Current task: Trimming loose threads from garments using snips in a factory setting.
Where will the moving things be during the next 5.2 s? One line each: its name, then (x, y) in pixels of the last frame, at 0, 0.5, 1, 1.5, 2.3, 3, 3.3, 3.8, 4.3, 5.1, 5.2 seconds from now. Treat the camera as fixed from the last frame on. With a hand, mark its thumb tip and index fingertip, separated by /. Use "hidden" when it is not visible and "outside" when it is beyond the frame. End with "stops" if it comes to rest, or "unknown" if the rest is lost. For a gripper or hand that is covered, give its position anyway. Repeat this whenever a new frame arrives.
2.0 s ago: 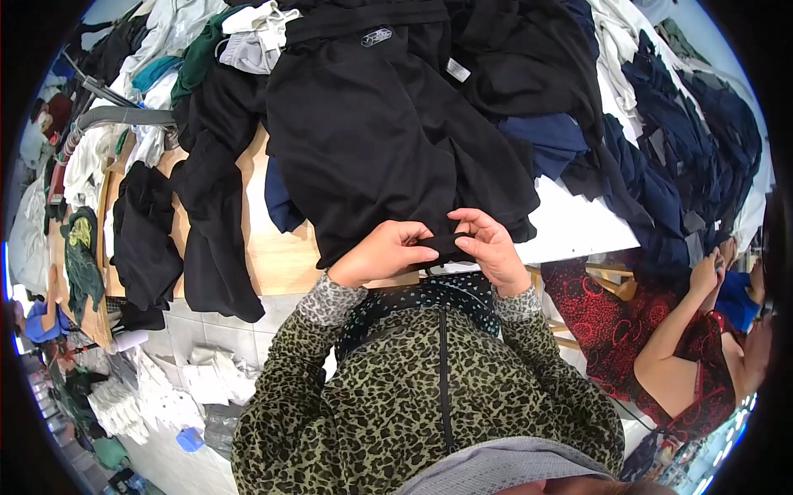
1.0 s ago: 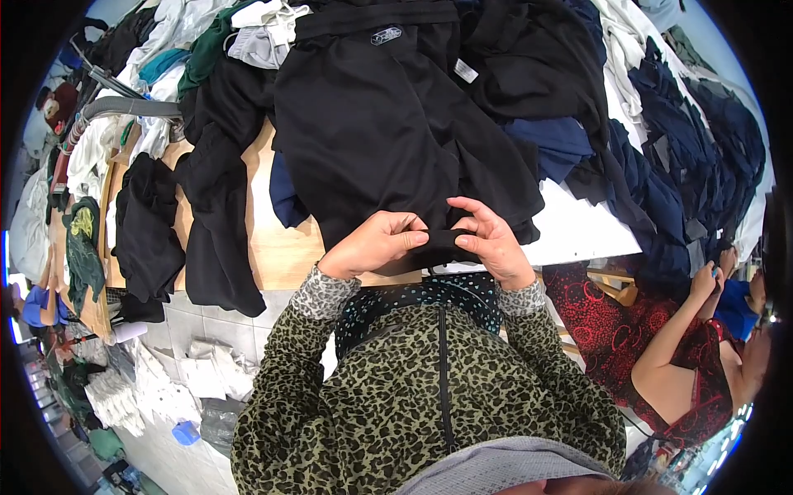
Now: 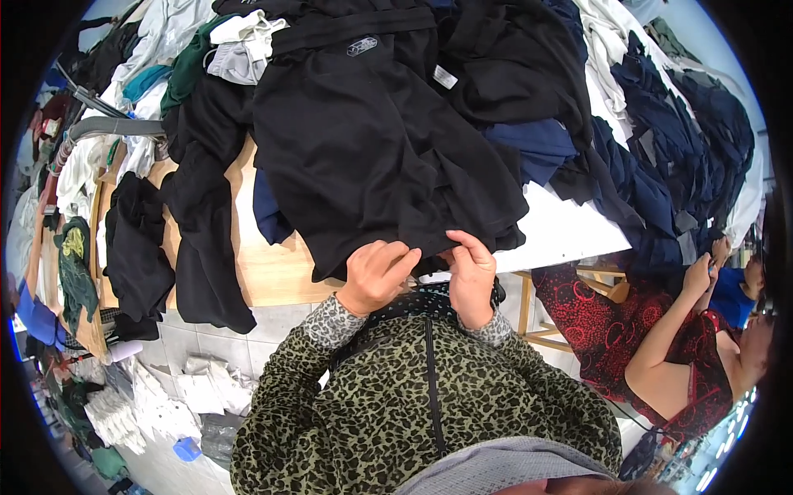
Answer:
metal thread snips: hidden hidden hidden (393, 238) (388, 230) (384, 223) (384, 223) (377, 221) (377, 218) (376, 228) (389, 261)
left hand: (401, 264)/(415, 249) (403, 265)/(418, 248) (407, 263)/(421, 251) (403, 242)/(406, 235) (400, 198)/(407, 182) (407, 236)/(403, 212) (407, 234)/(402, 216) (407, 230)/(405, 223) (407, 227)/(408, 218) (396, 229)/(392, 207) (400, 237)/(405, 221)
right hand: (454, 242)/(447, 227) (446, 240)/(459, 210) (451, 236)/(466, 210) (427, 250)/(432, 234) (416, 241)/(405, 218) (438, 224)/(436, 203) (440, 224)/(440, 203) (440, 230)/(432, 204) (443, 222)/(447, 196) (438, 222)/(444, 199) (436, 222)/(443, 198)

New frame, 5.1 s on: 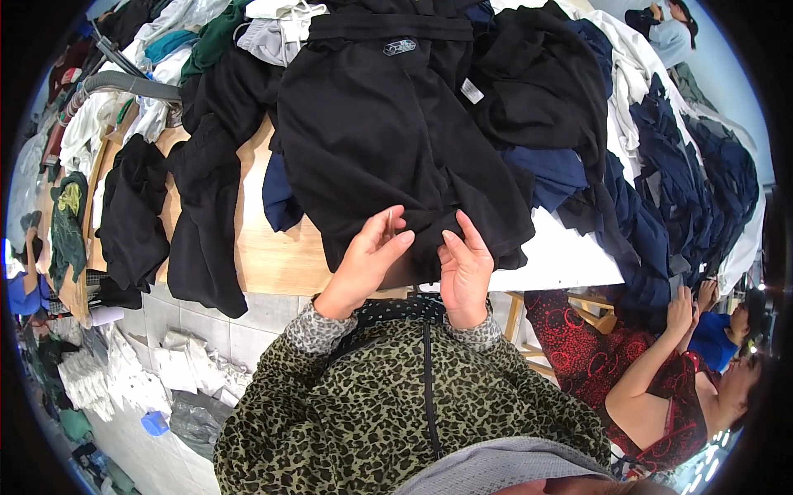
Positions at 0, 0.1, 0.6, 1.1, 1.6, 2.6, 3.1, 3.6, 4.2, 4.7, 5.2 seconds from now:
metal thread snips: (388, 230) (397, 265) (417, 270) (419, 267) (419, 269) (421, 269) (421, 268) (421, 266) hidden hidden hidden
left hand: (408, 235)/(406, 212) (412, 243)/(417, 227) (429, 247)/(433, 247) (430, 244)/(434, 247) (431, 246)/(435, 248) (433, 245)/(437, 252) (435, 247)/(437, 250) (433, 246)/(436, 248) (426, 242)/(426, 233) (411, 253)/(413, 245) (431, 242)/(430, 239)

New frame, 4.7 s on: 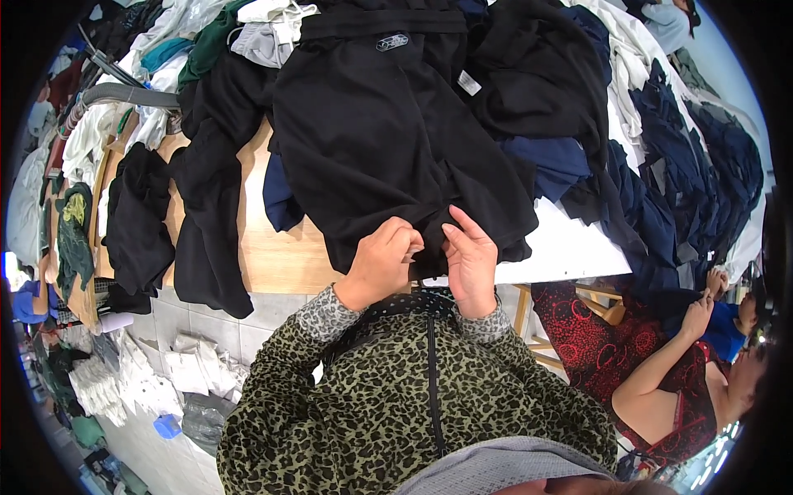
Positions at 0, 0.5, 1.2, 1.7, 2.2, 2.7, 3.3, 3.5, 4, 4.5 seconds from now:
metal thread snips: hidden hidden (408, 205) (423, 242) (423, 243) (398, 244) (382, 234) (381, 232) (390, 225) (394, 225)
left hand: (412, 248)/(414, 241) (432, 237)/(430, 234) (420, 215)/(418, 186) (427, 254)/(424, 225) (426, 255)/(423, 226) (423, 246)/(414, 224) (415, 245)/(407, 223) (412, 240)/(401, 218) (417, 231)/(413, 219) (421, 228)/(421, 220)
right hand: (447, 225)/(449, 206) (443, 233)/(447, 212) (452, 223)/(444, 225) (449, 224)/(444, 225) (451, 223)/(446, 224) (432, 238)/(445, 221) (445, 218)/(440, 214) (455, 216)/(451, 209) (459, 225)/(464, 201) (439, 236)/(467, 202)

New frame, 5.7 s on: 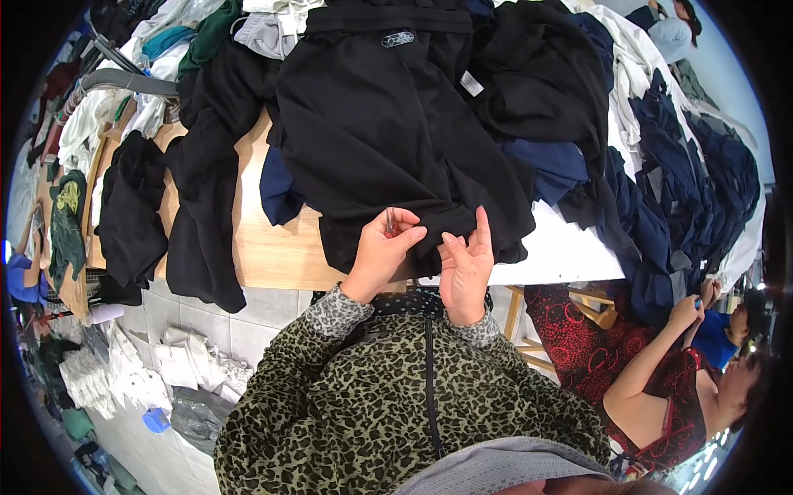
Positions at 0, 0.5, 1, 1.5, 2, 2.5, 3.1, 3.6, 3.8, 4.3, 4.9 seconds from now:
metal thread snips: (392, 225) (377, 224) (393, 239) (385, 228) (383, 229) (388, 234) (407, 264) stops
left hand: (423, 229)/(416, 222) (398, 225)/(392, 208) (422, 241)/(413, 222) (414, 238)/(406, 214) (413, 237)/(403, 223) (416, 241)/(407, 225) (423, 244)/(424, 247) stops
right hand: (448, 236)/(479, 207) (449, 231)/(471, 206) (435, 241)/(467, 204) (448, 233)/(464, 208) (448, 234)/(447, 215) stops

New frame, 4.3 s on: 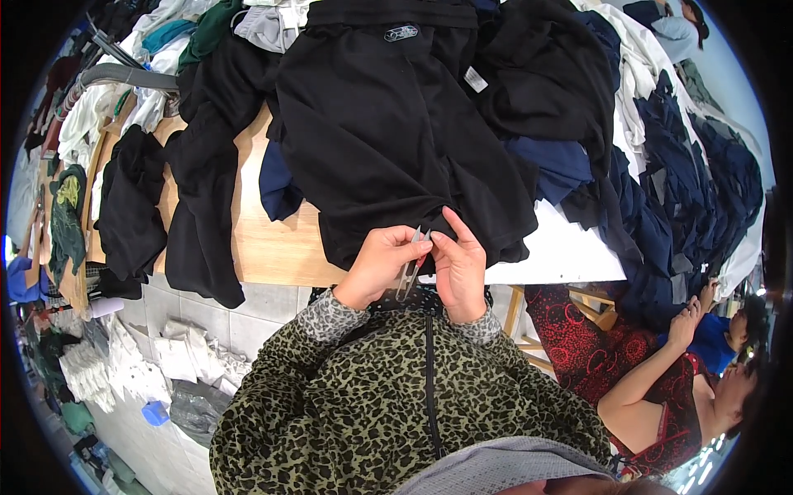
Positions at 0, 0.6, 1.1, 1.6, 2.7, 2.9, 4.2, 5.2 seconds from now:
metal thread snips: (411, 262) (412, 263) (414, 261) (413, 260) hidden hidden (418, 242) (422, 245)
left hand: (427, 240)/(427, 248) (428, 239)/(428, 249) (428, 242)/(428, 249) (425, 241)/(426, 247) (418, 241)/(415, 238) (428, 241)/(424, 242) (421, 261)/(420, 225) (424, 261)/(420, 234)
right hand: (437, 234)/(444, 209) (438, 234)/(445, 208) (441, 232)/(445, 208) (447, 230)/(450, 210) (445, 228)/(452, 204) (444, 233)/(450, 208) (445, 225)/(439, 230) (448, 227)/(440, 229)

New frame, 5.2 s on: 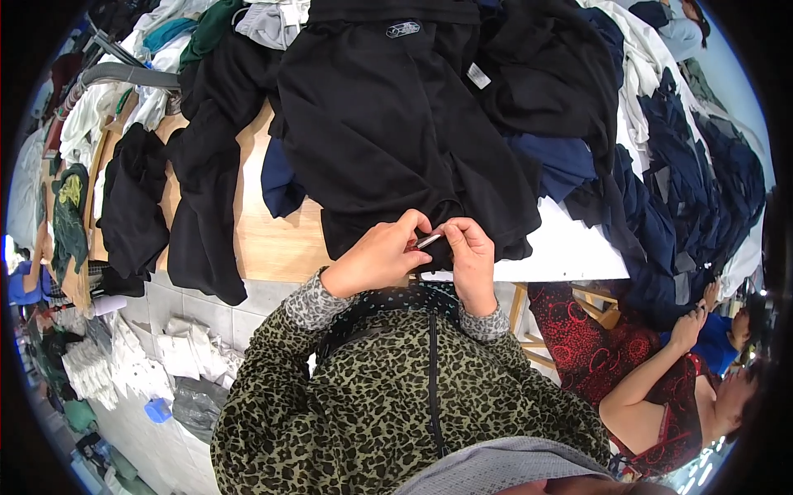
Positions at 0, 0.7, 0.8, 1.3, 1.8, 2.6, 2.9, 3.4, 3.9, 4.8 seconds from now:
metal thread snips: (424, 243) (397, 233) (390, 227) (394, 235) (406, 226) (406, 220) (406, 218) (424, 232) (388, 230) (370, 202)
left hand: (427, 259)/(423, 231) (423, 243)/(416, 220) (421, 238)/(415, 219) (418, 231)/(417, 232) (429, 228)/(418, 235) (436, 233)/(420, 239) (430, 222)/(425, 231) (438, 236)/(426, 236) (419, 249)/(418, 223) (402, 221)/(401, 195)
right hand: (450, 225)/(443, 227) (451, 219)/(464, 209) (454, 217)/(474, 197) (446, 238)/(445, 235) (441, 248)/(437, 254) (451, 250)/(459, 232) (462, 239)/(456, 234) (448, 249)/(445, 252) (439, 245)/(456, 211) (439, 222)/(448, 194)

